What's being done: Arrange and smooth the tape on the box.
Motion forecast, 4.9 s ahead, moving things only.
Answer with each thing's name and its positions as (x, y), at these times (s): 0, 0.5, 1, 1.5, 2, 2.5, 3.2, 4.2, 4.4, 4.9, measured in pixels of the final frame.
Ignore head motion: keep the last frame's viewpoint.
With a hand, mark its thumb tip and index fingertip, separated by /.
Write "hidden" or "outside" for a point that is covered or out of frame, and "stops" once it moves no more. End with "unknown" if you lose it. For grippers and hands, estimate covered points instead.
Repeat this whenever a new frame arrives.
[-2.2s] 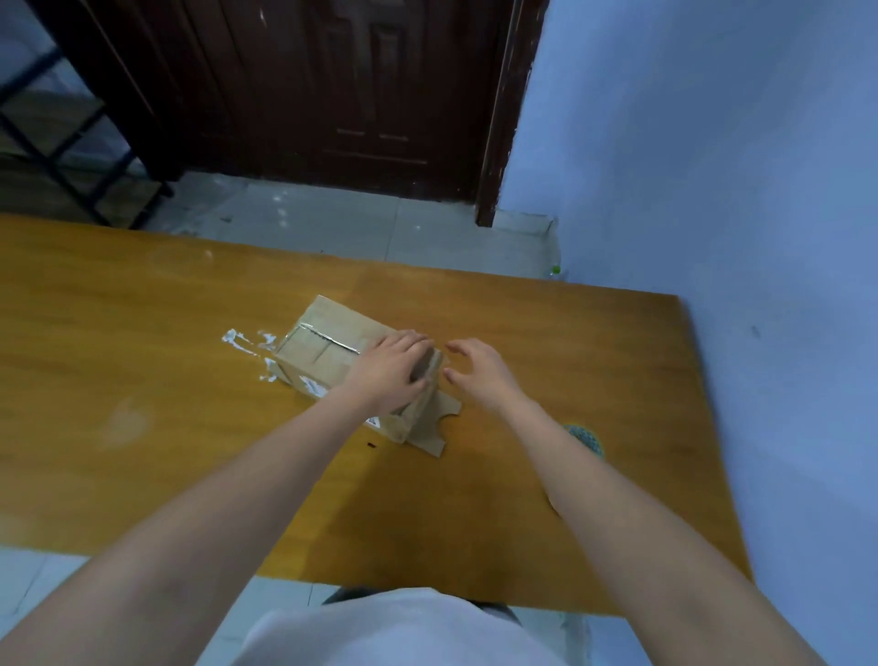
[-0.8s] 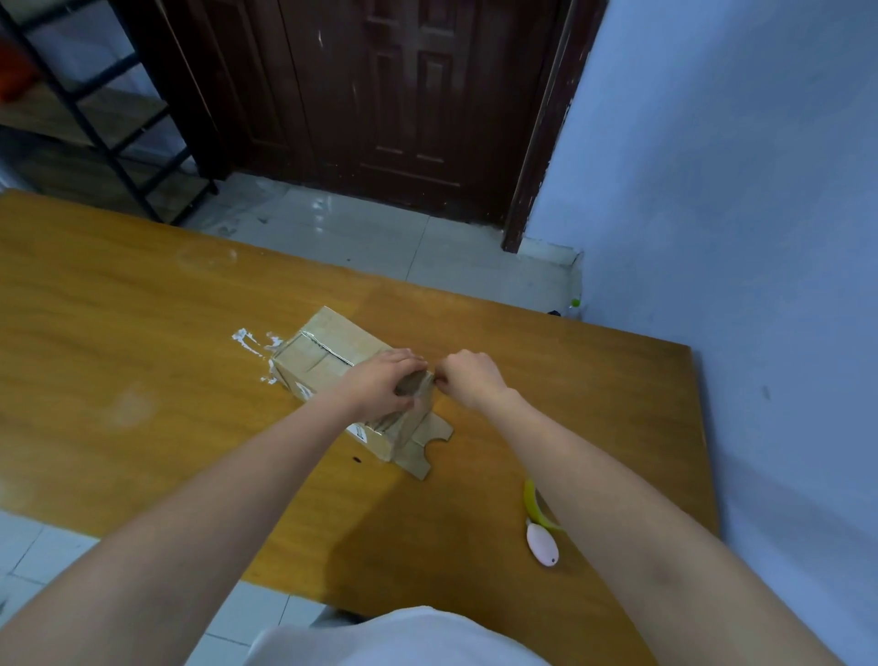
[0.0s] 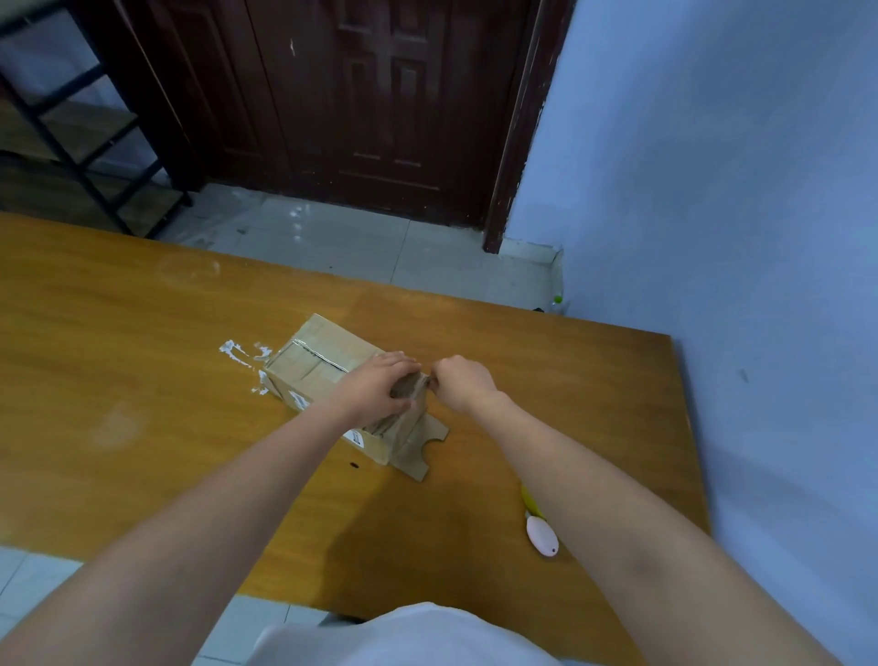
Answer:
small cardboard box: (343, 386) (343, 388) (337, 385) (329, 387) (321, 391) stops
left hand: (417, 397)/(419, 356) (414, 403)/(419, 362) (405, 396)/(414, 360) (411, 378)/(407, 344) (422, 382)/(423, 358) (390, 380)/(411, 371) (390, 394)/(408, 393) (389, 402)/(413, 366) stops
right hand: (435, 376)/(440, 385) (430, 393)/(435, 407) (397, 409)/(403, 404) (392, 439)/(399, 416) (396, 446)/(406, 419) (398, 429)/(400, 393) (409, 410)/(411, 404) (400, 422)/(407, 412) (400, 461)/(408, 434) (400, 408)/(406, 394)

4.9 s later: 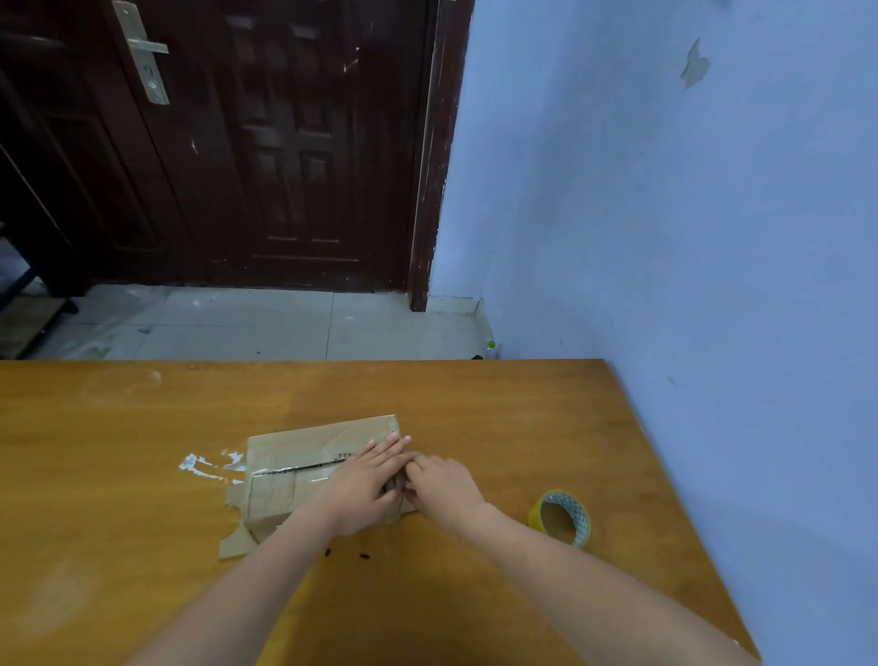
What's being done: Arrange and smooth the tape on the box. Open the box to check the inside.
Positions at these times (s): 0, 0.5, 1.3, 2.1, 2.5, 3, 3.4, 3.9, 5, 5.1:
left hand: (400, 476)/(417, 440) (401, 483)/(417, 441) (389, 501)/(388, 433) (386, 499)/(383, 435) (391, 495)/(383, 433) (231, 446)/(210, 463) (215, 506)/(231, 520) (238, 532)/(238, 512) (246, 448)/(259, 448) (244, 449)/(249, 455)
right hand: (408, 480)/(408, 465) (410, 479)/(414, 477) (401, 483)/(404, 473) (398, 486)/(365, 409) (399, 474)/(365, 409) (371, 426)/(399, 397) (371, 434)/(400, 410) (376, 436)/(370, 433) (369, 432)/(391, 413) (370, 434)/(389, 417)

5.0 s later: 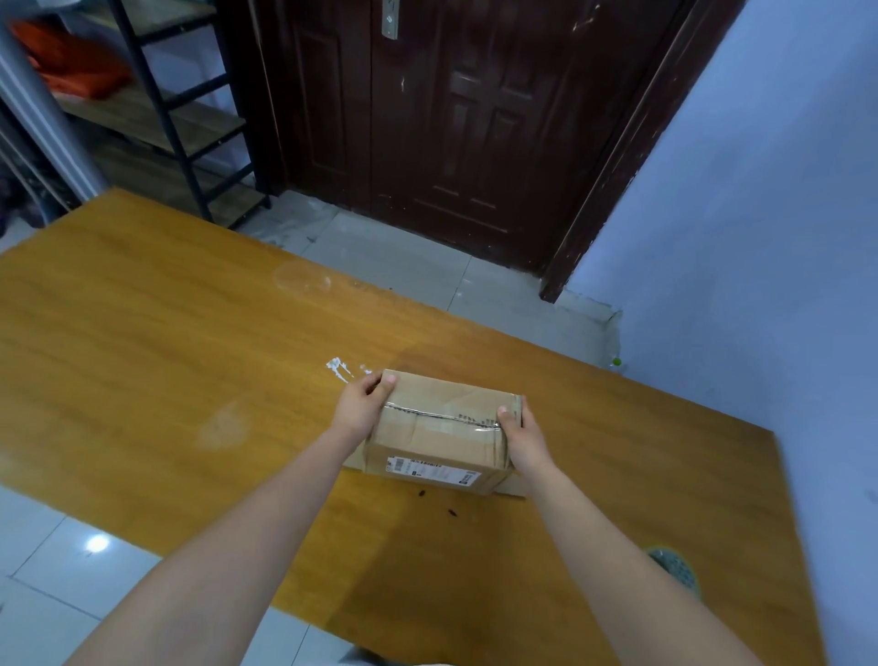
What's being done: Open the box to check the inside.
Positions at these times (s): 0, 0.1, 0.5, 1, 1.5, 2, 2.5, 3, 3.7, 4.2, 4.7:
small cardboard box: (440, 431) (440, 431) (446, 421) (507, 327) (536, 343) (510, 408) (506, 409) (506, 409) (505, 410) (505, 406) (499, 398)
left hand: (393, 372)/(401, 376) (391, 372)/(390, 379) (394, 363)/(385, 362) (439, 307)/(440, 309) (441, 369)/(439, 356) (444, 444)/(441, 410) (386, 384)/(394, 377) (536, 377)/(521, 370) (481, 410)/(498, 377) (481, 423)/(524, 407) (509, 446)/(519, 419)
right hand: (501, 404)/(523, 394) (501, 405)/(519, 396) (503, 402)/(517, 391) (574, 337)/(575, 338) (597, 398)/(593, 381) (561, 472)/(562, 446) (598, 454)/(584, 442) (595, 348)/(579, 349) (539, 398)/(530, 411) (531, 383)/(521, 381) (523, 377)/(529, 339)

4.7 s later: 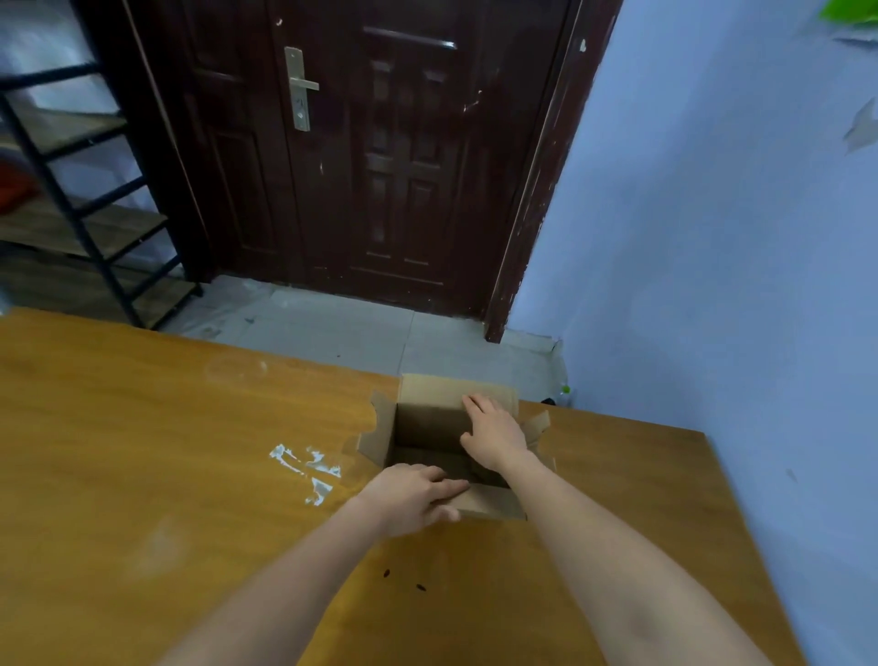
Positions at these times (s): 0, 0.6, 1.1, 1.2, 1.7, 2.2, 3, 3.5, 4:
small cardboard box: (446, 456) (454, 463) (461, 460) (458, 457) (458, 458) (460, 458) (455, 466) (454, 466) (478, 492)
left hand: (460, 505)/(468, 474) (447, 493)/(454, 477) (426, 424)/(438, 394) (383, 397)/(366, 368) (425, 429)/(413, 432) (414, 536)/(423, 446) (430, 443)/(404, 386) (429, 447)/(421, 414) (455, 478)/(442, 440)
right hand: (465, 430)/(465, 392) (470, 438)/(466, 409) (541, 404)/(538, 389) (563, 409)/(564, 406) (504, 440)/(500, 457) (526, 424)/(531, 411) (509, 441)/(500, 450) (494, 470)/(502, 442) (523, 490)/(527, 457)

